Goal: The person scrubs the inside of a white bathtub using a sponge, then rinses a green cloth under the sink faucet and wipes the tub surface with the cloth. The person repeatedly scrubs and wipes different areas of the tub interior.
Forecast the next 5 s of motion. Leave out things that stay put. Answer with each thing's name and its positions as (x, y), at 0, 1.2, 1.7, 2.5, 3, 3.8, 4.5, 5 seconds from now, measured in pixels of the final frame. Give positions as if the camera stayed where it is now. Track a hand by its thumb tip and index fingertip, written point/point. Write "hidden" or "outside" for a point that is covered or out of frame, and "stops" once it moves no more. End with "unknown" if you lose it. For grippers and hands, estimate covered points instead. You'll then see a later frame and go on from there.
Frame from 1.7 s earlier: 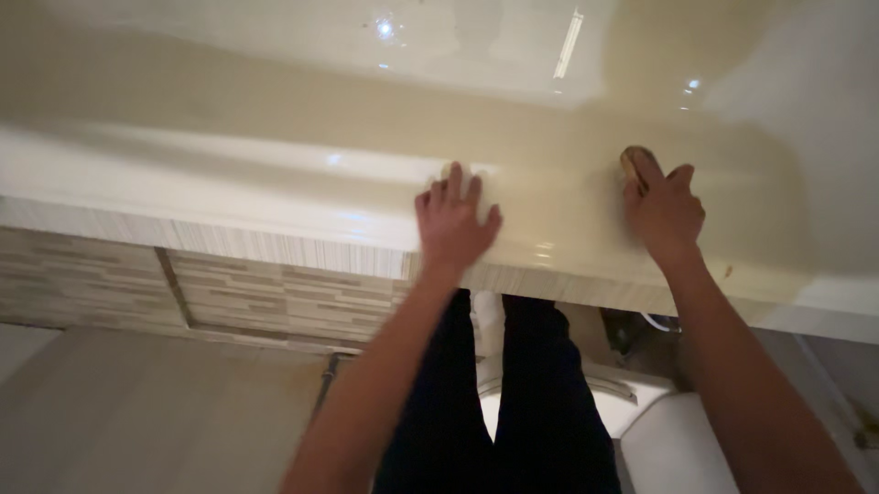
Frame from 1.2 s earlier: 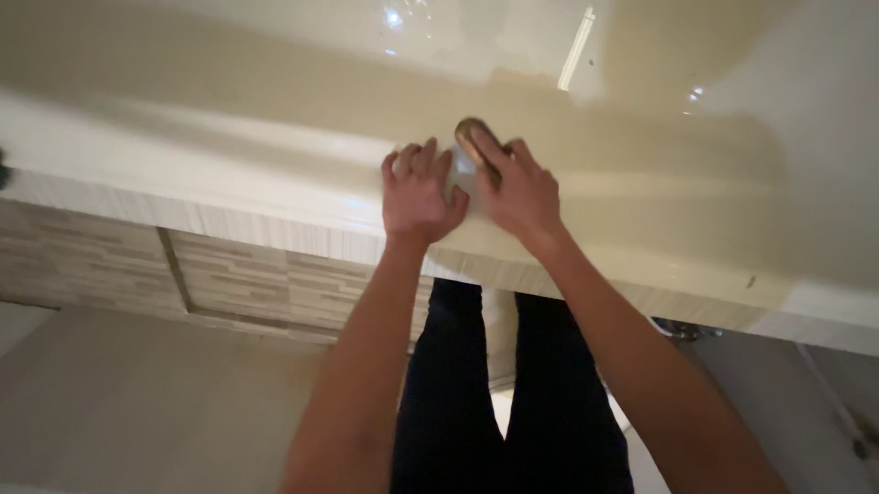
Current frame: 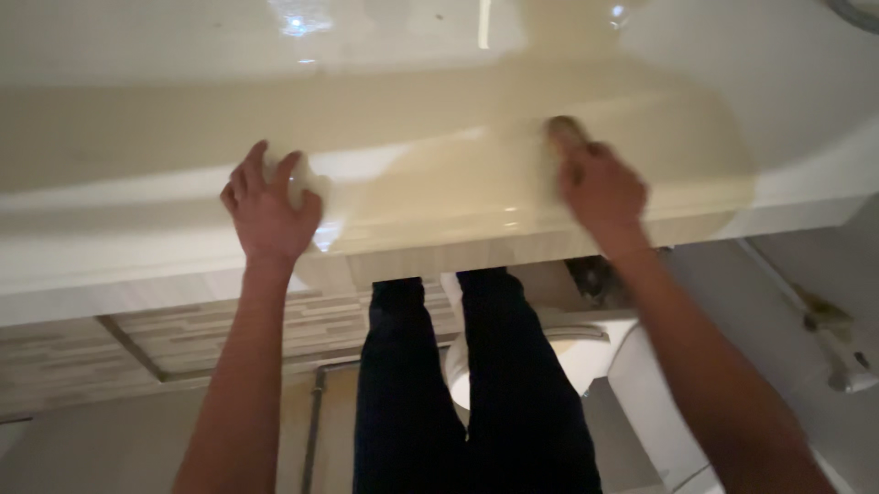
wooden scrub brush: (571, 144) (719, 56) (674, 67) (703, 80) (638, 105) (694, 130) (705, 82) (683, 104)
left hand: (308, 195)/(298, 155) (561, 132)/(511, 93) (565, 129)/(513, 89) (565, 127)/(513, 88) (569, 121)/(515, 83) (562, 124)/(512, 91) (562, 126)/(512, 92) (535, 112)/(506, 79)
right hand: (568, 164)/(571, 147) (714, 78)/(717, 59) (680, 83)/(665, 58) (701, 102)/(700, 76) (645, 134)/(635, 107) (698, 155)/(693, 118) (703, 110)/(703, 81) (684, 129)/(683, 98)

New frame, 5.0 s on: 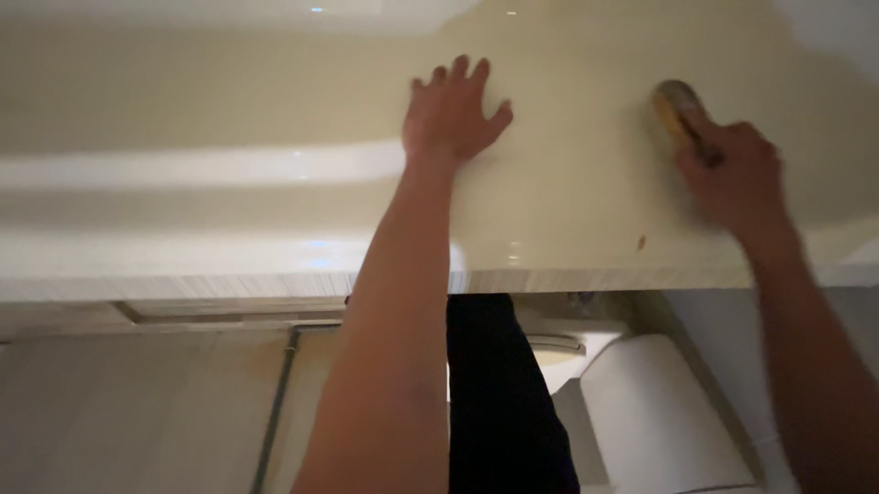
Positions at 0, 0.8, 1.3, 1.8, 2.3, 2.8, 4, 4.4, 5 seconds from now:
wooden scrub brush: (687, 122) (415, 168) (302, 186) (264, 99) (370, 88) (414, 100) (286, 195) (161, 212) (192, 199)
left hand: (503, 110)/(476, 65) (40, 235)/outside (41, 165)/outside (193, 152)/(125, 156) stops
right hand: (682, 153)/(689, 114) (420, 199)/(408, 160) (342, 217)/(290, 180) (314, 128)/(250, 98) (395, 123)/(362, 73) (422, 123)/(396, 78) (310, 214)/(264, 181) (200, 233)/(139, 214) (237, 228)/(180, 200)

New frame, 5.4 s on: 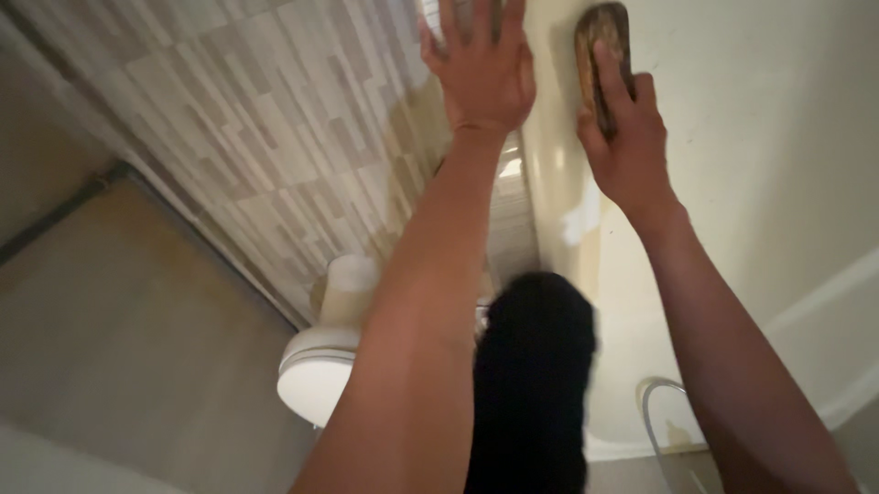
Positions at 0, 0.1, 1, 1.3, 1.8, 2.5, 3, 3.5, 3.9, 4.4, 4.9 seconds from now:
wooden scrub brush: (606, 66) (606, 34) (631, 32) outside (639, 159) outside (642, 176) outside (654, 175) (665, 87) outside
left hand: (516, 44)/outside (517, 43)/outside (507, 36)/outside (503, 41)/outside (497, 33)/outside (494, 31)/outside (491, 15)/outside (490, 16)/outside (492, 7)/outside (504, 3)/outside (500, 9)/outside
right hand: (585, 113)/(606, 43) (592, 72)/(625, 2) (633, 32)/outside outside (643, 143)/(653, 110) (561, 44)/outside (640, 170)/(653, 145) outside (654, 184)/(667, 144) (649, 112)/(682, 78) (631, 35)/outside

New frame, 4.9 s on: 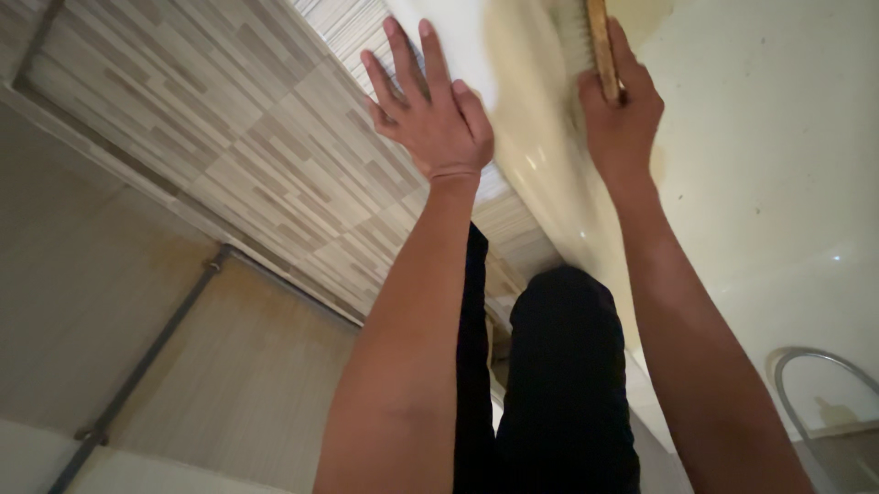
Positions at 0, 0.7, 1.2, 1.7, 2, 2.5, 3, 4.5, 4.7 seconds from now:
wooden scrub brush: (597, 44) (646, 163) (584, 58) (711, 255) (681, 179) (677, 127) (676, 147) (630, 50) (615, 9)
left hand: (450, 88)/(419, 28) (461, 79)/(428, 20) (476, 95)/(426, 41) (489, 81)/(430, 27) (497, 80)/(433, 27) (504, 82)/(441, 32) (511, 85)/(448, 29) (504, 86)/(442, 33) (494, 85)/(434, 31)
right hand: (586, 81)/(615, 24) (647, 155)/(650, 138) (583, 109)/(604, 55) (700, 263)/(712, 229) (679, 180)/(685, 149) (678, 136)/(680, 99) (676, 140)/(679, 122) (630, 72)/(642, 27) (590, 40)/outside

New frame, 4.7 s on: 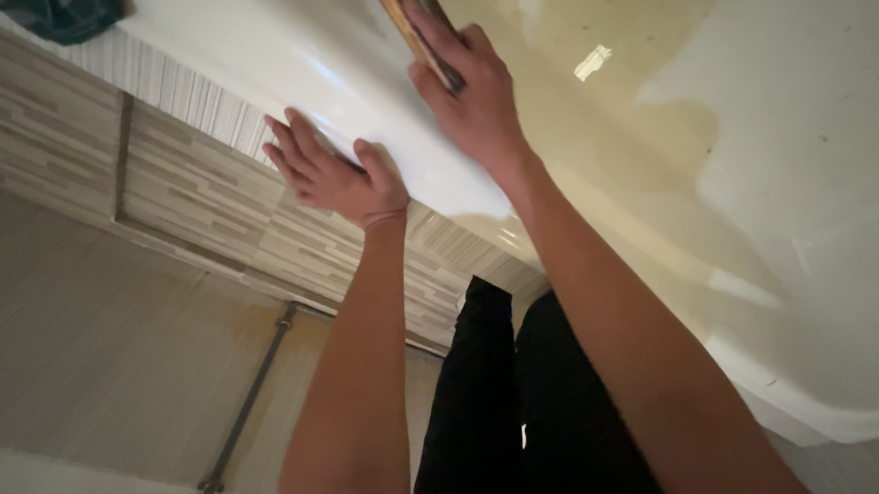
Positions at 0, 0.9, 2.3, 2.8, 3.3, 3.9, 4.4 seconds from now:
wooden scrub brush: (426, 37) (666, 236) (681, 216) (454, 69) (658, 196) (686, 206) (581, 117)
right hand: (419, 69)/(419, 2) (653, 261)/(673, 205) (675, 209)/(689, 180) (456, 97)/(461, 41) (643, 203)/(660, 162) (671, 221)/(699, 171) (575, 144)/(590, 83)

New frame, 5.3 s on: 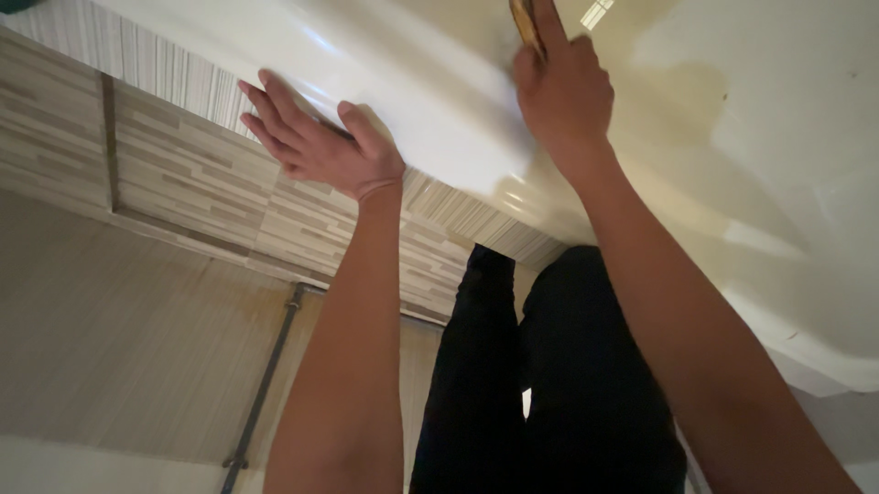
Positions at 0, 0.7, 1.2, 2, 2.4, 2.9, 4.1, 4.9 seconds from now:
wooden scrub brush: (529, 23) (560, 63) (598, 131) (601, 58) (671, 98) (716, 170) (492, 26) hidden
left hand: (338, 100)/(267, 81) (335, 101)/(266, 82) (331, 101)/(263, 81) (340, 106)/(272, 84) (350, 96)/(275, 75) (364, 104)/(283, 83) (361, 89)/(280, 65) (350, 94)/(274, 72)
right hand: (526, 54)/outside (561, 82)/(567, 25) (590, 153)/(599, 102) (593, 75)/(614, 22) (660, 115)/(689, 71) (701, 184)/(728, 145) (496, 64)/(500, 7) (586, 152)/(592, 113)

